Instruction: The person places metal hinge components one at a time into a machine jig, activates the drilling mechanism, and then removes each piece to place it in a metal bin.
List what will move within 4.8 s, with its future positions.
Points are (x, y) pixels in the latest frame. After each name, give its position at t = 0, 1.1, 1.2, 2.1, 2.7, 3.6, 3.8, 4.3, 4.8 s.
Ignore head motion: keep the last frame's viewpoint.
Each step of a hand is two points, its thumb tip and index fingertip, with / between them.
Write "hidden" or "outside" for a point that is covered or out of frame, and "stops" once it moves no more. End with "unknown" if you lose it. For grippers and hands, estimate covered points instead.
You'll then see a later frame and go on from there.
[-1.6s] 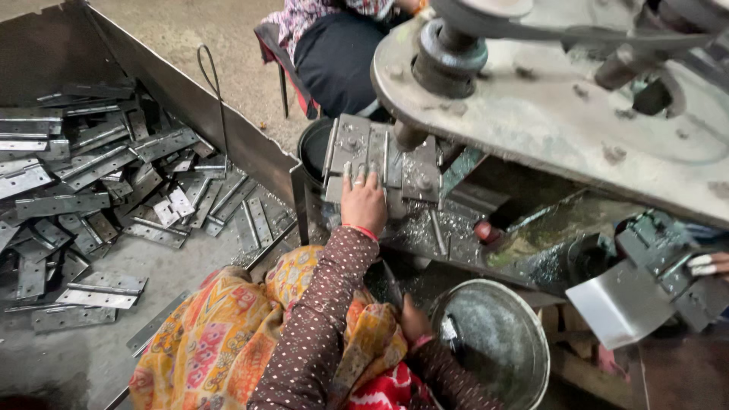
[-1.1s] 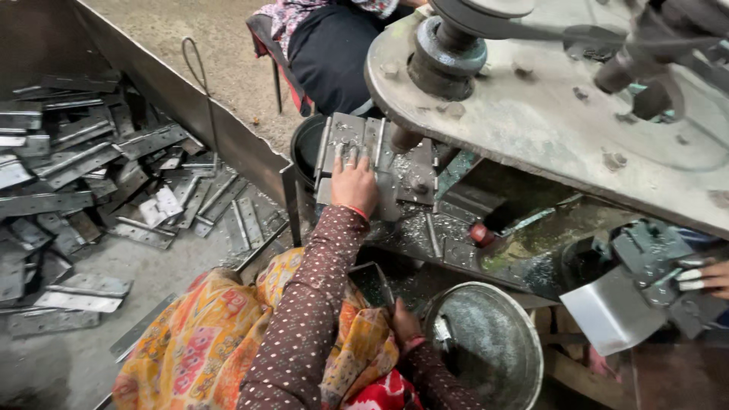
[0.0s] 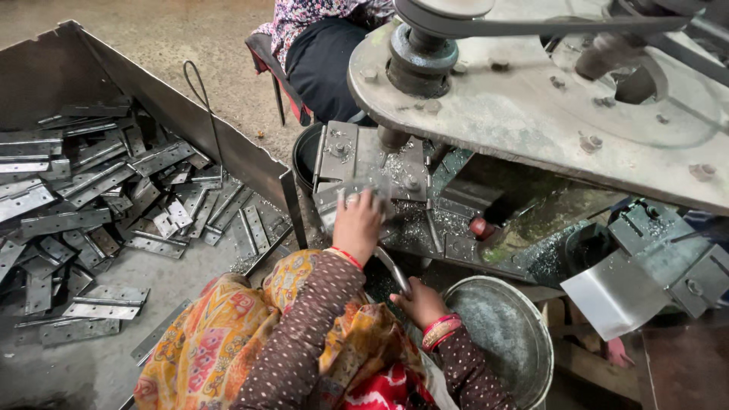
metal drill lever handle: (395, 273) (391, 278) (390, 281) (388, 294) (388, 287) (405, 280) (414, 278) (406, 278) (395, 277)
steel hinge: (355, 199) (368, 187) (368, 187) (367, 174) (371, 157) (372, 148) stops
steel hinge: (107, 303) (107, 303) (107, 303) (107, 303) (107, 303) (107, 303) (107, 303) (110, 298) (277, 193)
left hand: (380, 207)/(379, 189) (364, 211)/(360, 196) (366, 213)/(361, 197) (363, 205)/(356, 188) (368, 199)/(365, 189) (244, 239)/(237, 218) (145, 294)/(136, 289) (115, 307)/(114, 306) (267, 231)/(276, 203)
right hand: (392, 296)/(411, 294) (391, 303)/(409, 295) (388, 305)/(402, 301) (391, 303)/(389, 308) (385, 307)/(393, 305) (394, 297)/(412, 300) (393, 289)/(406, 291) (394, 293)/(407, 294) (393, 299)/(410, 297)

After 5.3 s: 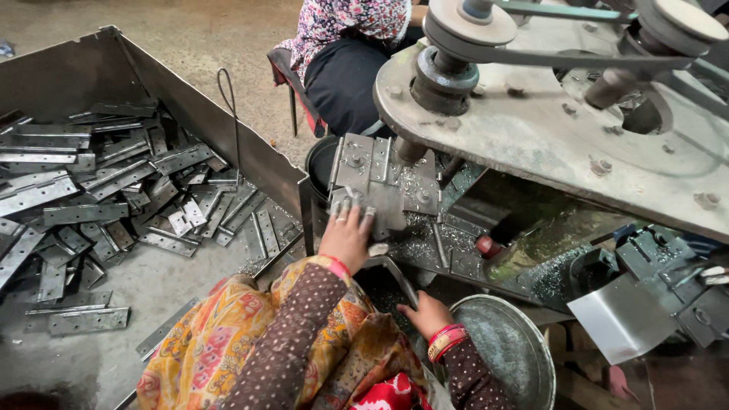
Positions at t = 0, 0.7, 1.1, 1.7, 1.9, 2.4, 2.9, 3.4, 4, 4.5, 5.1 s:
metal drill lever handle: (403, 285) (403, 284) (397, 301) (396, 298) (402, 287) (403, 294) (396, 299) (408, 279) (406, 285) (395, 290) (400, 289)
steel hinge: (351, 207) (384, 194) (387, 199) (386, 186) (385, 179) (390, 175) (384, 159) (393, 237) (358, 202) (380, 198) (383, 183)
left hand: (372, 242)/(369, 209) (385, 215)/(379, 201) (387, 228)/(381, 215) (383, 219)/(379, 208) (384, 209)/(380, 202) (382, 209)/(384, 198) (380, 188)/(379, 183) (387, 252)/(386, 239) (379, 221)/(369, 203) (383, 215)/(374, 203) (386, 206)/(375, 190)
right hand: (398, 307)/(418, 302) (400, 308)/(419, 305) (398, 320)/(408, 315) (393, 317)/(400, 315) (402, 310)/(420, 309) (401, 320)/(419, 324) (390, 317)/(405, 317) (418, 286)/(438, 273) (403, 300)/(421, 286) (394, 311)/(408, 307) (400, 312)/(416, 305)

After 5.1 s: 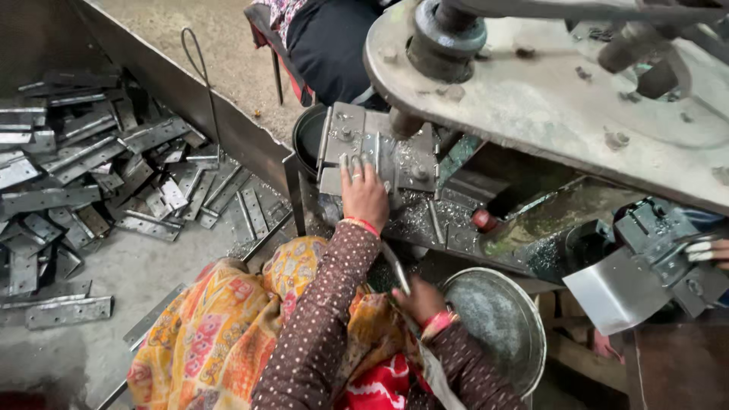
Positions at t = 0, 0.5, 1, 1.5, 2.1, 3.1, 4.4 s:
metal drill lever handle: (396, 269) (397, 267) (394, 271) (394, 274) (390, 273) (388, 274) (418, 259)
steel hinge: (377, 161) (380, 158) (382, 147) (381, 151) (377, 139) (374, 134) (381, 133)
steel hinge: (69, 312) (69, 312) (69, 312) (69, 312) (69, 312) (69, 312) (90, 324)
left hand: (382, 186)/(370, 170) (379, 194)/(378, 186) (379, 188)/(378, 177) (376, 185)/(374, 173) (373, 170)/(370, 167) (370, 168)/(367, 166) (119, 311)/(106, 301)
right hand: (397, 292)/(412, 285) (397, 288)/(415, 288) (399, 287)/(413, 287) (397, 289)/(407, 296) (393, 288)/(406, 293) (389, 288)/(397, 291) (422, 260)/(430, 257)

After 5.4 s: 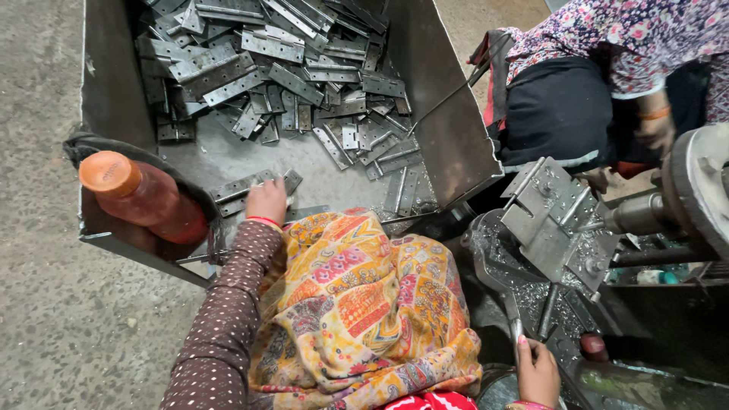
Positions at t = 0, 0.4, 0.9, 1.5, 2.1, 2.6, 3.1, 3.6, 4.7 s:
metal drill lever handle: (516, 328) (515, 326) (510, 329) (499, 324) (475, 324) (481, 329) (486, 323) (482, 326) (478, 328)
steel hinge: (277, 188) (281, 187) (312, 173) (544, 244) (576, 238) (581, 249) (573, 235) (577, 232) (599, 216)
left hand: (278, 190)/(277, 185) (278, 188)/(277, 179) (300, 182)/(299, 161) (549, 284)/(536, 248) (546, 268)/(540, 258) (538, 271)/(542, 252) (543, 260)/(541, 243) (537, 259)/(539, 250) (555, 237)/(556, 228)
right hand: (523, 340)/(526, 344) (522, 339)/(523, 344) (506, 340)/(509, 338) (494, 340)/(506, 350) (462, 339)/(469, 344) (472, 340)/(484, 345) (480, 340)/(491, 348) (474, 342)/(481, 355) (470, 344)/(473, 355)

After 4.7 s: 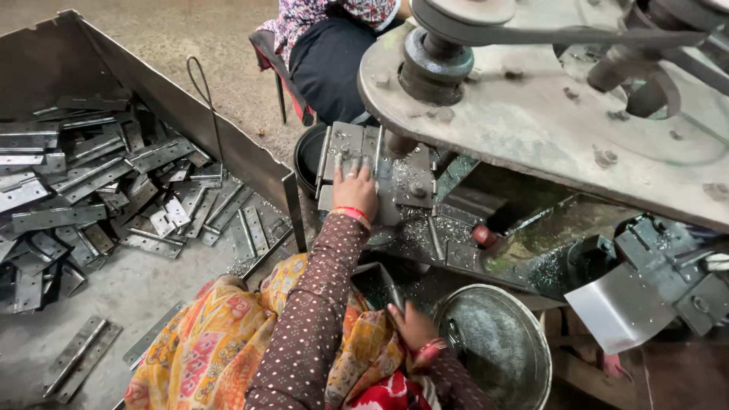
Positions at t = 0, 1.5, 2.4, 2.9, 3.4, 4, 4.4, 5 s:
metal drill lever handle: (391, 289) (394, 278) (392, 291) (391, 290) (394, 281) (407, 283) (416, 281) (411, 286)
steel hinge: (377, 153) (376, 190) (379, 175) (379, 161) (374, 151) stops
steel hinge: (79, 358) (79, 358) (79, 358) (79, 358) (79, 358) (79, 358) (87, 360) (149, 298)
left hand: (371, 186)/(371, 177) (384, 213)/(371, 199) (374, 205)/(367, 194) (380, 195)/(374, 184) (373, 190)/(369, 184) (216, 246)/(210, 243) (109, 366)/(73, 353) (157, 311)/(132, 303)
right hand: (391, 308)/(404, 312) (395, 296)/(412, 298) (389, 311)/(404, 303) (387, 308)/(400, 308) (395, 304)/(411, 306) (400, 297)/(418, 299) (407, 296)/(420, 293) (405, 302)/(420, 301)

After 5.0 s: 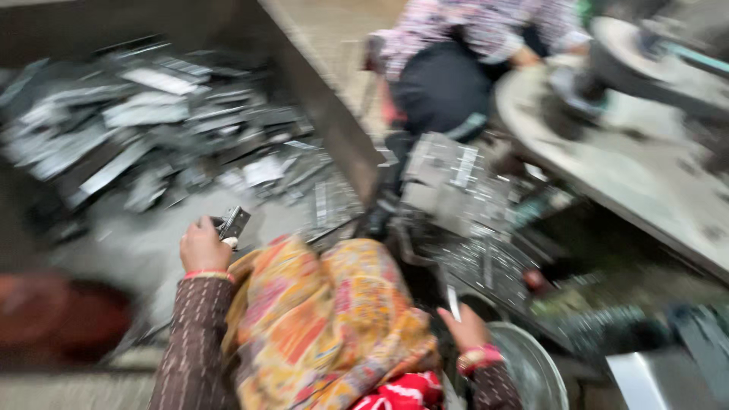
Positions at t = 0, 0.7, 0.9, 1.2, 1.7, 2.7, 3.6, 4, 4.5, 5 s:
metal drill lever handle: (451, 298) (446, 293) (438, 294) (432, 299) (430, 302) (438, 296) (428, 300) (441, 293) (445, 296) (447, 291)
steel hinge: (231, 224) (454, 209) (456, 197) (457, 194) (459, 198) (464, 176) (466, 161) (454, 217) (440, 203) (455, 208)
left hand: (234, 238)/(218, 223) (463, 236)/(447, 221) (461, 214)/(453, 198) (461, 219)/(451, 209) (448, 229)/(446, 219) (459, 204)/(454, 195) (454, 191)/(452, 187) (445, 245)/(445, 227) (475, 223)/(479, 213) (458, 235)/(448, 213)
right hand: (442, 311)/(454, 315) (436, 310)/(454, 314) (431, 313)/(446, 321) (427, 316)/(440, 319) (419, 318)/(430, 315) (434, 317)/(447, 320) (421, 316)/(432, 321) (434, 313)/(448, 317) (437, 313)/(449, 318) (438, 310)/(456, 315)

